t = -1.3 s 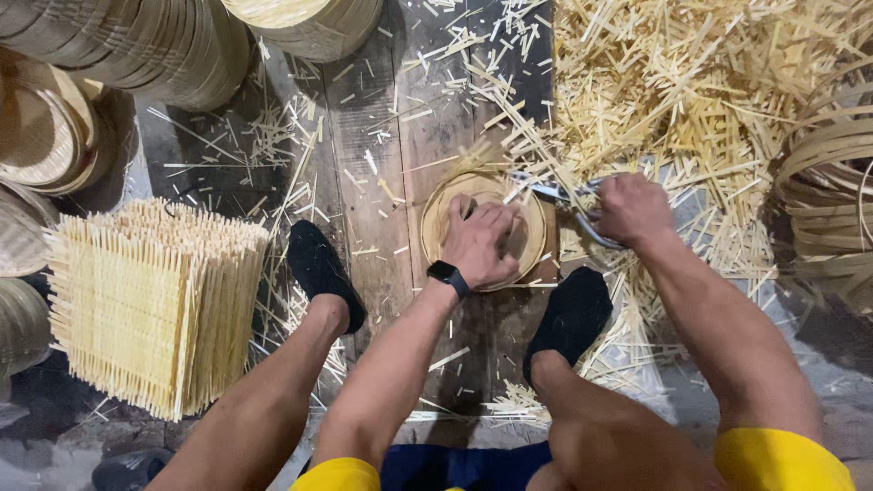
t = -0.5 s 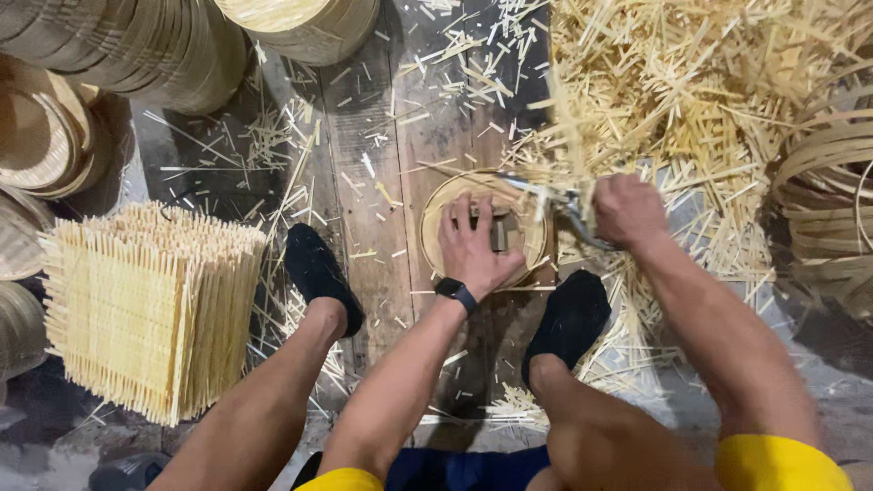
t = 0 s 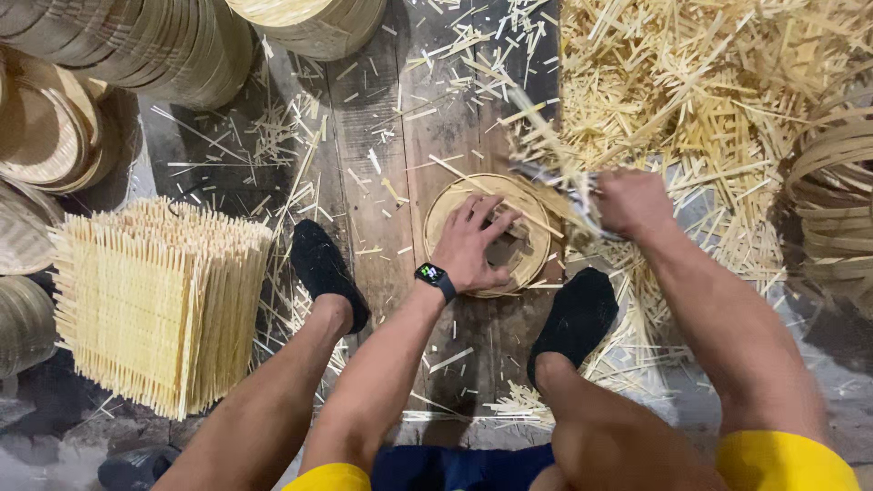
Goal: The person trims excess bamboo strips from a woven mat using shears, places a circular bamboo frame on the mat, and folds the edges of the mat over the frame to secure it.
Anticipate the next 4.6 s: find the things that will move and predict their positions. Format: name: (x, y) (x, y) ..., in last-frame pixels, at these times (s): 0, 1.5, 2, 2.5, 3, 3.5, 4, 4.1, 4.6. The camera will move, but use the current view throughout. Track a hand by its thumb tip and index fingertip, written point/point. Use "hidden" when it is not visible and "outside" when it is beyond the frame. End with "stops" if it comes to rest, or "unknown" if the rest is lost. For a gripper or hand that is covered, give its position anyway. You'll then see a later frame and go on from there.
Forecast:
metal shears: (570, 192) (647, 174) (647, 174) (647, 174) (647, 174) (651, 180) (650, 204) (650, 225) (569, 260)
round woven bamboo tray: (487, 233) (503, 242) (509, 241) (505, 246) (480, 231) (456, 226) (479, 238) stops
round wooden mold with block handle: (499, 240) (500, 250) (503, 248) (503, 245) (478, 228) (461, 220) (481, 236) stops
left hand: (503, 270)/(517, 209) (486, 187)/(480, 183) (446, 198)/(438, 194) (445, 231)/(441, 230) (458, 270)/(464, 262) (408, 240)/(417, 248) (430, 250)/(434, 259) stops
right hand: (593, 196)/(610, 200) (562, 227)/(571, 217) (558, 237)/(565, 241) (563, 241)/(565, 242) (528, 257)/(534, 258) (631, 230)/(668, 214) (638, 248)/(644, 236) (623, 256)/(626, 252) (549, 277)/(557, 290)

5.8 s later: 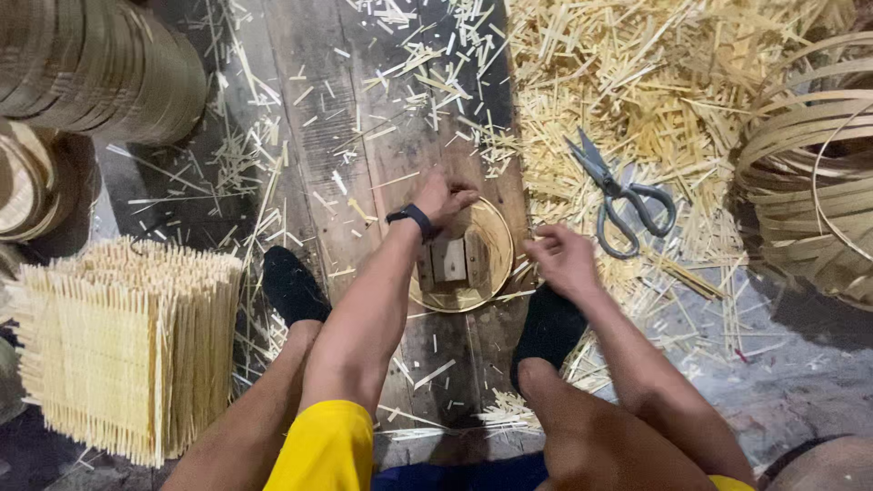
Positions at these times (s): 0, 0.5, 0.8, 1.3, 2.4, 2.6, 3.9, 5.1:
round woven bamboo tray: (462, 254) (456, 254) (448, 258) (438, 239) outside stops
round wooden mold with block handle: (452, 259) (448, 259) (464, 269) (486, 265) (452, 262) (429, 269) (421, 274) (437, 305)
woven bamboo mat: (90, 357) (90, 357) (90, 357) (90, 357) (90, 357) (90, 357) (78, 332) (322, 216)
left hand: (470, 198)/(468, 191) (459, 188)/(453, 176) (394, 219)/(405, 240) (391, 223)/(409, 237) (402, 246)/(396, 231) (235, 289)/(167, 249) (162, 361)/(113, 350) (330, 325)/(345, 309)
right hand: (530, 246)/(537, 235) (501, 248)/(517, 239) (453, 292)/(492, 235) (480, 281)/(508, 231) (505, 258)/(501, 253) (500, 268)/(491, 262) (507, 278)/(497, 282) (566, 253)/(534, 258)

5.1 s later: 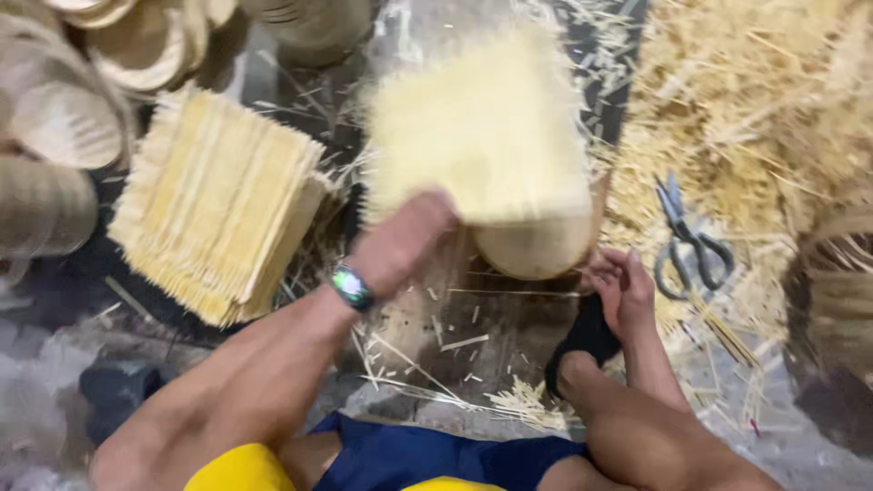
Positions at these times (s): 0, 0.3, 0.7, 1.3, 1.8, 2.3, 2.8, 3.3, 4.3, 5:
woven bamboo mat: (475, 134) (552, 222) (555, 222) (553, 221) (538, 224) (546, 222) stops
circular bamboo hoop: hidden outside outside outside outside outside (574, 205) (517, 306) (540, 243) (528, 233)
left hand: (439, 227)/(451, 222) (505, 282)/(522, 259) (487, 216)/(484, 205) (530, 285)/(527, 286) (508, 284)/(509, 284) (546, 299)/(548, 303) (601, 249)/(611, 234) (508, 188)/(510, 251) (488, 166)/(482, 192) (468, 175)/(472, 178)
right hand: (639, 256)/(605, 255) (615, 247)/(615, 245) (609, 249)/(611, 239) (602, 251)/(604, 248) (590, 253)/(599, 248) outside (698, 287)/(741, 270) (499, 262)/(521, 253) (667, 207)/(633, 239) (611, 226)/(610, 226)

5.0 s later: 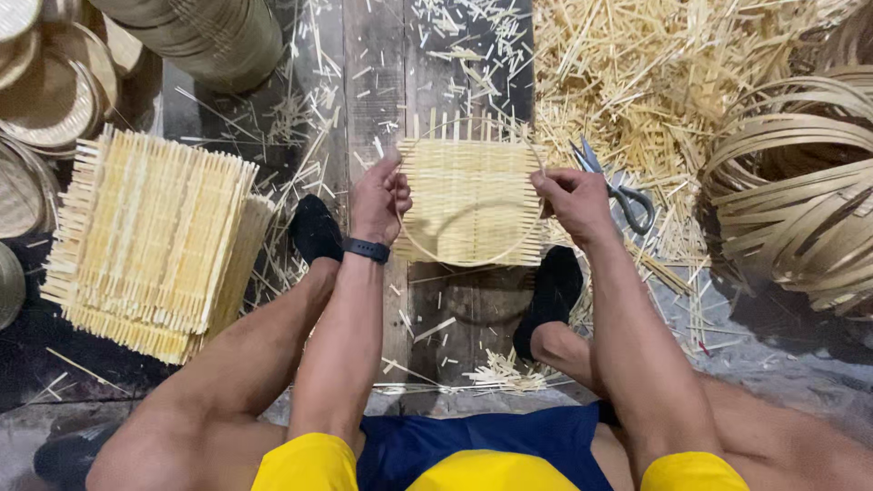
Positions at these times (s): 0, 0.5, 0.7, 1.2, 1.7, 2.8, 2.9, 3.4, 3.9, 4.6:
woven bamboo mat: (469, 199) (469, 199) (469, 199) (469, 199) (469, 199) (488, 170) (489, 174) (489, 192) (488, 194) (487, 183)
circular bamboo hoop: (467, 211) (475, 200) (478, 198) (478, 201) (483, 202) (497, 192) (492, 197) (488, 212) stops
left hand: (393, 163)/(398, 164) (417, 194)/(410, 184) (418, 189)/(411, 186) (421, 192)/(415, 190) (424, 189)/(419, 186) (488, 117)/(486, 118) (487, 119)/(485, 121) (483, 130)/(478, 141) (479, 143)/(474, 136) (479, 134)/(474, 122)
right hand: (533, 178)/(533, 180) (531, 194)/(540, 187) (533, 194)/(541, 188) (532, 197)/(541, 189) (539, 200)/(544, 192) (478, 203)/(491, 167) (512, 137)/(533, 115) (512, 132)/(512, 162) (500, 140)/(503, 137) (500, 130)/(501, 124)

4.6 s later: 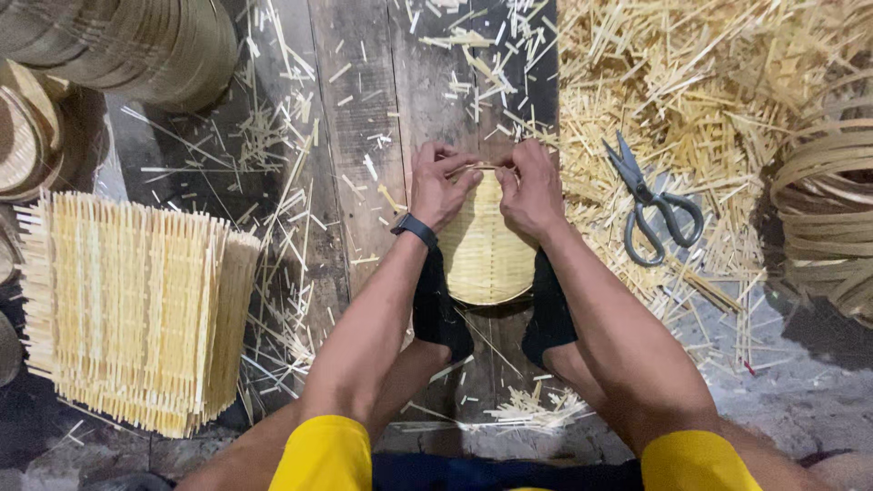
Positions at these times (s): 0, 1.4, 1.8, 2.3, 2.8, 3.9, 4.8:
metal shears: (645, 196) (645, 196) (645, 196) (628, 217) (660, 240) (586, 223) (592, 221)
round wooden mold with block handle: hidden hidden (480, 250) (486, 242) (500, 237) (508, 253) (517, 257)
woven bamboo mat: (487, 237) (478, 240) (474, 222) (483, 244) (495, 238) (502, 253) (510, 257)
circular bamboo hoop: (487, 237) (477, 240) (474, 221) hidden hidden (502, 253) (510, 257)
left hand: (476, 174)/(470, 157) (480, 194)/(462, 173) (468, 228)/(462, 207) (499, 268)/(454, 235) (515, 260)/(525, 211) (516, 283)/(491, 209) (542, 270)/(495, 212)
right hand: (501, 172)/(503, 165) (624, 139)/(617, 132) (853, 319)/(854, 317) (628, 257)/(654, 232) (629, 269)/(650, 274) (611, 235)/(624, 223) (604, 241)/(636, 236)

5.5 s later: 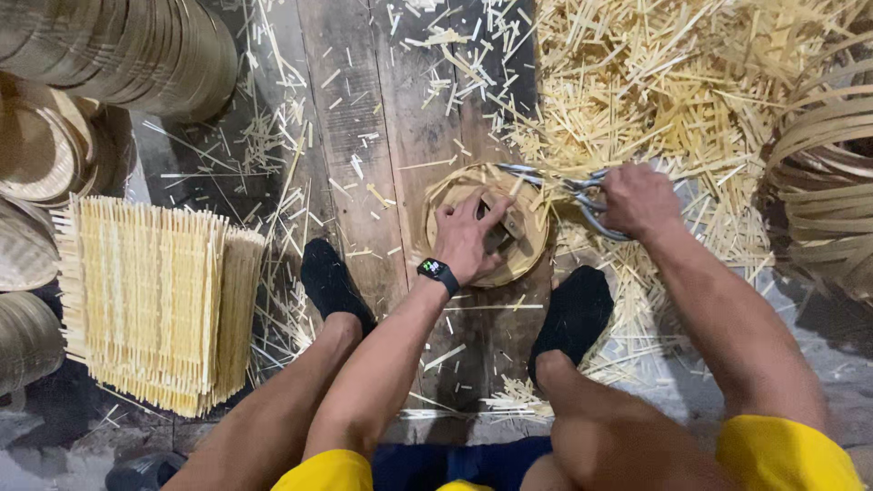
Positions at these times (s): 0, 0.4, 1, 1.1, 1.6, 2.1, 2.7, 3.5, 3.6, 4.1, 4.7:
metal shears: (570, 188) (566, 190) (560, 189) (547, 190) (551, 184) (565, 194) (568, 190) (642, 154) stops
round wooden mold with block handle: (494, 228) (493, 230) (492, 233) (493, 237) (492, 227) (493, 234) (491, 238) (488, 248) stops
woven bamboo mat: (487, 225) (484, 228) (485, 230) (486, 233) (488, 227) (488, 233) (488, 237) (491, 241) (494, 246) (498, 247) (491, 247)
circular bamboo hoop: (487, 225) (484, 228) (485, 230) (486, 233) (488, 227) (488, 233) (488, 237) (491, 241) (494, 246) (498, 247) (491, 247)
left hand: (495, 262)/(511, 196) (513, 263)/(501, 187) (504, 269)/(516, 227) (506, 270)/(518, 234) (521, 253)/(485, 192) (501, 269)/(513, 212) (533, 247)/(508, 204) (479, 181)/(472, 176) (497, 183)/(487, 179) (505, 182)/(493, 179) (441, 224)/(436, 223)
right hand: (599, 200)/(619, 190) (597, 204)/(616, 188) (579, 206)/(608, 193) (576, 201)/(601, 190) (572, 204)/(597, 185) (590, 205)/(613, 192) (577, 212)/(614, 188) (597, 213)/(605, 200) (541, 235)/(553, 236) (543, 226)/(555, 234) (548, 238)/(551, 244)

